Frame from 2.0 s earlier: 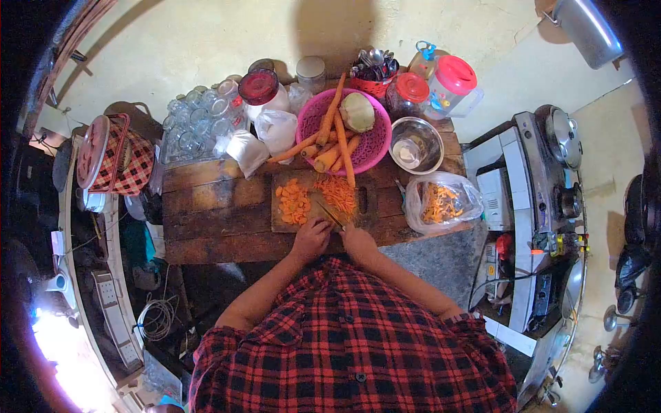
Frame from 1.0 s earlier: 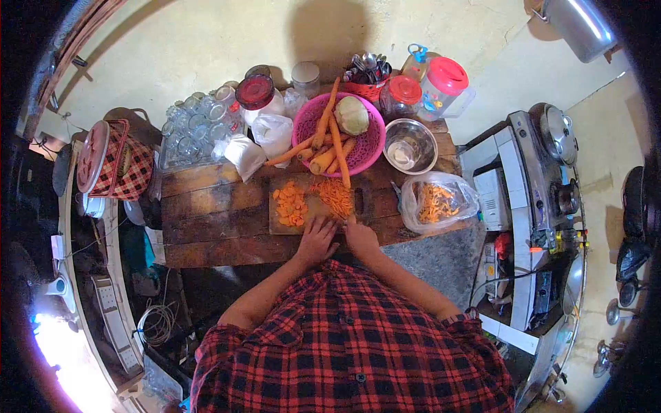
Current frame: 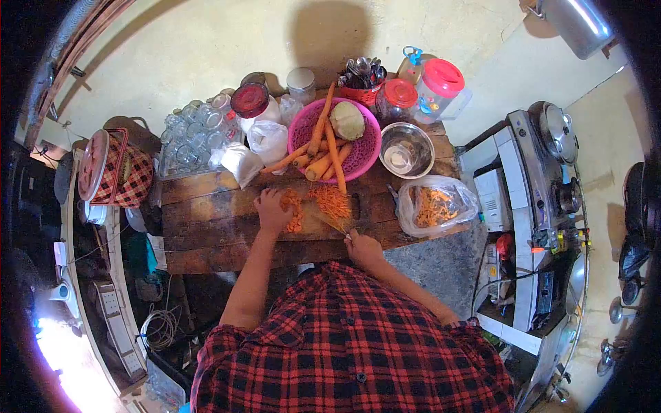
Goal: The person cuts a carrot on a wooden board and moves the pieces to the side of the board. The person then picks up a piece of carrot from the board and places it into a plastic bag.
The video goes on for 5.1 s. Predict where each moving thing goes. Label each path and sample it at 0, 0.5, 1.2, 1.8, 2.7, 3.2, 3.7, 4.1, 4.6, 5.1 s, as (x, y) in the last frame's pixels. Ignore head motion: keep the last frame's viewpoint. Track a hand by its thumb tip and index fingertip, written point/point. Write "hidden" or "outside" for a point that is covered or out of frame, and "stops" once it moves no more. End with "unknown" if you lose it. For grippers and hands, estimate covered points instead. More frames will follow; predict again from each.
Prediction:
kitchen knife: (334, 224) (337, 223) (332, 222) (328, 222) (328, 223) (327, 226) (324, 224) (319, 219) (323, 221) (331, 221)
left hand: (290, 204)/(284, 195) (319, 226)/(320, 220) (320, 231)/(320, 225) (318, 236)/(321, 226) (316, 238)/(321, 228) (315, 240)/(321, 228) (317, 243)/(320, 230) (317, 244)/(320, 229) (319, 246)/(319, 231) (344, 247)/(345, 223)
right hand: (347, 239)/(355, 237) (347, 239)/(355, 237) (343, 239)/(350, 235) (339, 239)/(346, 238) (334, 239)/(342, 236) (333, 242)/(342, 238) (332, 241)/(340, 236) (331, 237)/(338, 233) (332, 240)/(338, 237) (357, 237)/(357, 230)

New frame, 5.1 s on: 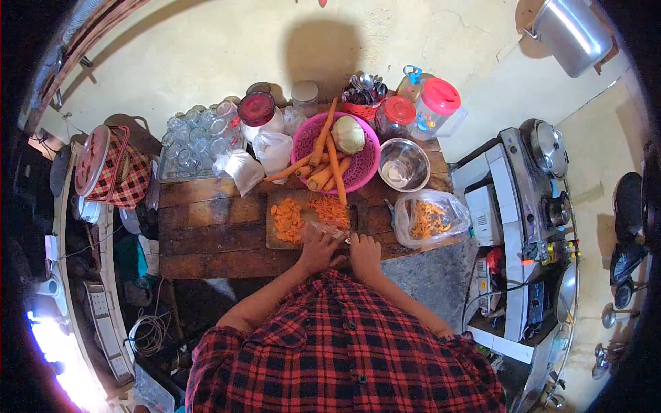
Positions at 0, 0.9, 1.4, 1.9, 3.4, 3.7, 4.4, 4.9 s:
kitchen knife: (330, 230) (330, 237) (334, 248) (331, 239) (327, 237) (333, 239) stops
left hand: (343, 256)/(345, 232) (286, 211)/(280, 204) (316, 238)/(313, 235) (313, 242)/(311, 235) (318, 245)/(321, 237) (316, 247)/(319, 239) (320, 244)/(319, 234) (317, 248)/(320, 240)
right hand: (356, 246)/(356, 240) (350, 248)/(352, 238) (352, 262)/(356, 256) (348, 251)/(355, 249) (340, 256)/(347, 252) stops

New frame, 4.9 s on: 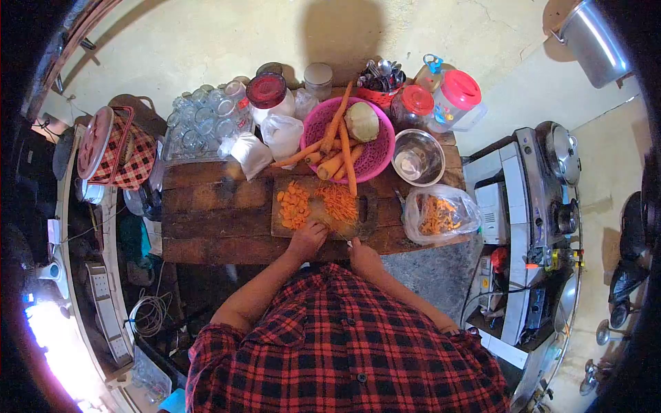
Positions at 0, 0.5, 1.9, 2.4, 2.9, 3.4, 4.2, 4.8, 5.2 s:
kitchen knife: (340, 229) (333, 225) (326, 222) (326, 222) (334, 227) (324, 217) stops
right hand: (349, 249)/(356, 244) (346, 243)/(352, 238) (341, 246)/(348, 240) (343, 243)/(346, 237) (344, 247)/(349, 244) (337, 241)/(342, 239) stops

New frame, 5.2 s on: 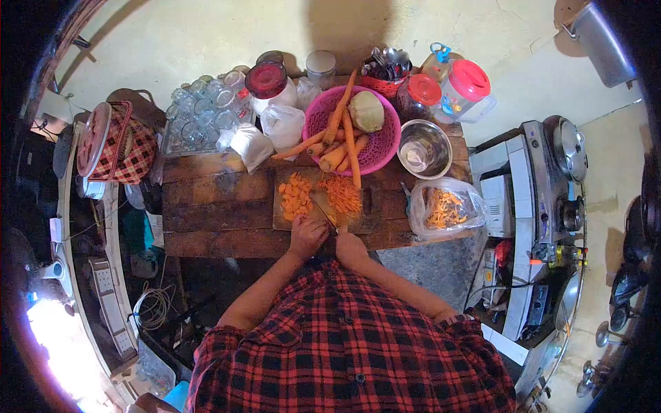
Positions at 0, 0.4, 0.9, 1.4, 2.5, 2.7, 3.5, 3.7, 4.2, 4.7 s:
kitchen knife: (327, 212) (330, 211) (348, 218) (341, 218) (341, 217) (338, 217) (341, 220) (331, 213) (336, 220) (336, 217)
left hand: (327, 232)/(326, 228) (329, 242)/(328, 225) (315, 205)/(307, 187) (298, 187)/(294, 183) (331, 230)/(332, 222) (329, 233)/(331, 222) (325, 237)/(331, 223) (326, 238)/(331, 225) stops
right hand: (340, 238)/(344, 234) (346, 237)/(350, 231) (361, 232)/(369, 226) (356, 230)/(364, 227) (349, 238)/(356, 235) (350, 236)/(355, 232) (350, 242)/(354, 238) (344, 231)/(348, 226) (347, 239)/(352, 233) (344, 237)/(348, 234)

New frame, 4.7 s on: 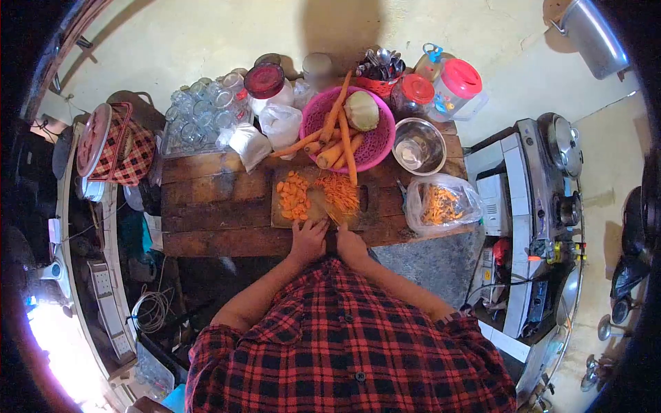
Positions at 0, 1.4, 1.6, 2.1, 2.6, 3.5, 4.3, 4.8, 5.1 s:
left hand: (323, 240)/(326, 223) (330, 220)/(327, 214) (326, 223)/(324, 218) (333, 227)/(333, 221) (332, 235)/(332, 224) (328, 233)/(331, 224) stops
right hand: (342, 233)/(346, 231) (352, 231)/(360, 229) (352, 234)/(360, 233) (353, 238)/(360, 235) (352, 235)/(357, 232) (344, 230)/(348, 223) (345, 230)/(350, 227) stops

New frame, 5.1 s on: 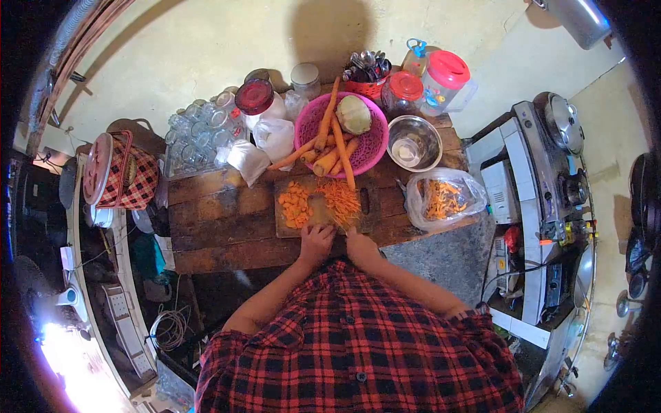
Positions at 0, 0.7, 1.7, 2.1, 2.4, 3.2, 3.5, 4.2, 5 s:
kitchen knife: (340, 221) (334, 216) (345, 218) (343, 225) (339, 222) (332, 219) (326, 212) stops
left hand: (331, 239)/(335, 229) (335, 241)/(334, 229) (314, 216)/(312, 211) (324, 235)/(326, 227) (330, 230)/(333, 224) (325, 239)/(331, 226) (324, 239)/(331, 227) stops

